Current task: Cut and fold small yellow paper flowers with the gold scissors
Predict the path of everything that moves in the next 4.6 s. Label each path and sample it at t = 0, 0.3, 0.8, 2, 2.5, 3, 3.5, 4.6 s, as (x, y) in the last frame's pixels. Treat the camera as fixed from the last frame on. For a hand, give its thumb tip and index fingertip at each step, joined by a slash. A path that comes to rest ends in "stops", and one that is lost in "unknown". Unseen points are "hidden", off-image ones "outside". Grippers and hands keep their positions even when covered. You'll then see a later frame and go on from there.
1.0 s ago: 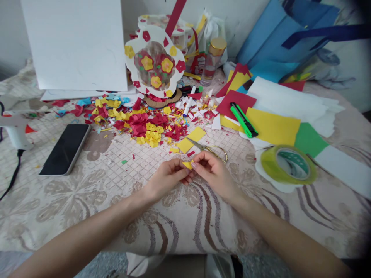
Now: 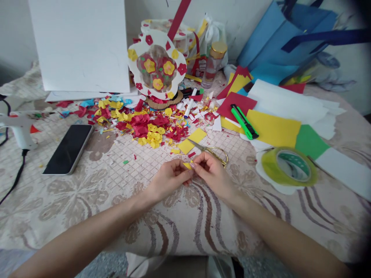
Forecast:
small folded yellow paper piece: (188, 165) (188, 167) (186, 173) (188, 167) (186, 167) (189, 167) stops

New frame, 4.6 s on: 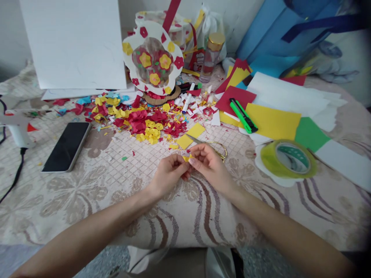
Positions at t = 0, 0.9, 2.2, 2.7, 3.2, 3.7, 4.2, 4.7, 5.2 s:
small folded yellow paper piece: (187, 158) (192, 166) (189, 162) (189, 162) (190, 160) (189, 160) (189, 159) (190, 161) (191, 163)
right hand: (191, 158)/(192, 153) (195, 164)/(195, 166) (192, 164)/(192, 166) (192, 161)/(193, 161) (192, 161)/(194, 162) (192, 161)/(194, 163) (192, 157)/(192, 156) (192, 157)/(193, 163) (192, 158)/(194, 167)

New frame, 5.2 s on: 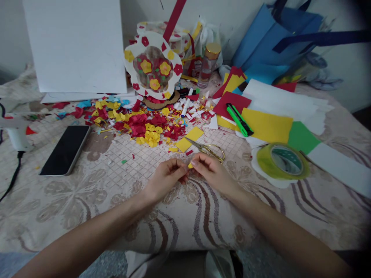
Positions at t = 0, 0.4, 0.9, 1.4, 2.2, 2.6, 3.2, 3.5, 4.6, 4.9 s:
small folded yellow paper piece: (190, 165) (189, 166) (186, 175) (186, 162) (189, 166) (178, 153) (177, 154) (177, 155) stops
gold scissors: (203, 148) (203, 148) (203, 148) (203, 149) (203, 158) (195, 167) (192, 171) (191, 171) (194, 172) (195, 173)
left hand: (191, 168)/(188, 173) (192, 168)/(186, 174) (190, 167)/(185, 178) (188, 163)/(183, 170) (192, 170)/(187, 174) (179, 155)/(176, 161) (180, 157)/(176, 161) (179, 157)/(177, 161) (180, 159)/(177, 162) (181, 160)/(177, 162)
right hand: (191, 161)/(193, 170) (189, 166)/(193, 174) (189, 171)/(192, 179) (209, 155)/(212, 153) (190, 166)/(194, 169) (189, 179)/(198, 179) (186, 183)/(199, 183) (185, 180)/(197, 183) (190, 179)/(201, 185) (190, 179)/(201, 187)

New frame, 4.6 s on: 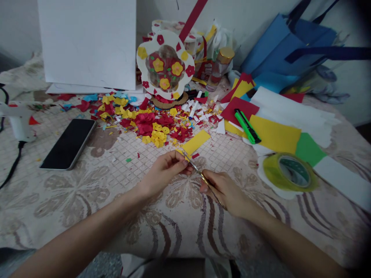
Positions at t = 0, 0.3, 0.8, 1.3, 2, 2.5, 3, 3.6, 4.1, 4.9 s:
gold scissors: (202, 177) (204, 178) (205, 178) (207, 179) (207, 179) (207, 175) (213, 173) (207, 179) (207, 180) (205, 177)
left hand: (190, 162)/(185, 165) (191, 163)/(186, 165) (190, 167)/(188, 168) (191, 168)/(188, 170) (192, 169)/(187, 170) (192, 169)/(187, 171) (189, 161)/(184, 161) (185, 158)/(181, 160) stops
right hand: (198, 184)/(208, 190) (198, 184)/(208, 192) (199, 188)/(213, 193) (206, 190)/(216, 193) (204, 187)/(219, 191) (203, 182)/(214, 189) (212, 185)/(222, 189) (204, 189)/(220, 193) (203, 188)/(219, 191) (204, 184)/(215, 189)

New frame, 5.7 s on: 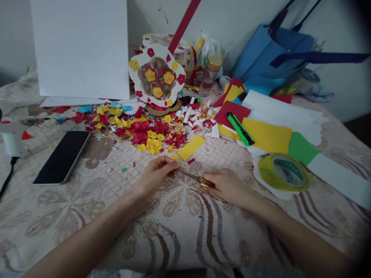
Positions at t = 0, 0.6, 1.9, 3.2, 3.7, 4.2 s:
small folded yellow paper piece: (177, 165) (173, 158) (196, 180) (178, 162) stops
gold scissors: (201, 181) (204, 180) (206, 171) (203, 184) stops
left hand: (179, 163)/(174, 165) (174, 157)/(171, 162) (194, 183)/(198, 182) (180, 162)/(176, 164) stops
right hand: (197, 189)/(208, 188) (201, 188)/(211, 190) (197, 180)/(197, 183) (198, 195)/(213, 200) stops

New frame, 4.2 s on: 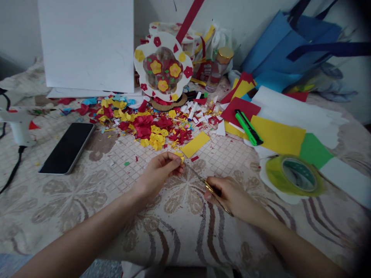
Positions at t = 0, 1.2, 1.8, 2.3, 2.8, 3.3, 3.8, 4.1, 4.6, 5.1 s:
small folded yellow paper piece: (183, 159) (182, 160) (182, 159) (184, 165) (183, 167) (184, 167) (183, 167) (179, 160) (187, 165) (193, 177)
gold scissors: (206, 185) (206, 184) (212, 183) (210, 188) (210, 188) (210, 188) (209, 188) (214, 177) (224, 154) (226, 157)
left hand: (184, 160)/(179, 162) (181, 159)/(178, 162) (184, 159)/(180, 162) (186, 164)/(180, 165) (187, 166)/(180, 167) (187, 167)/(181, 167) (186, 166)/(181, 167) (181, 159)/(177, 162) (190, 167)/(183, 166) (196, 180)/(188, 174)
right hand: (200, 195)/(214, 199) (199, 191)/(212, 197) (208, 196)/(219, 200) (205, 198)/(223, 202) (205, 197)/(223, 201) (205, 199)/(223, 202) (203, 197)/(219, 202) (209, 182)/(221, 188) (230, 161)/(229, 156) (194, 175)/(196, 176)

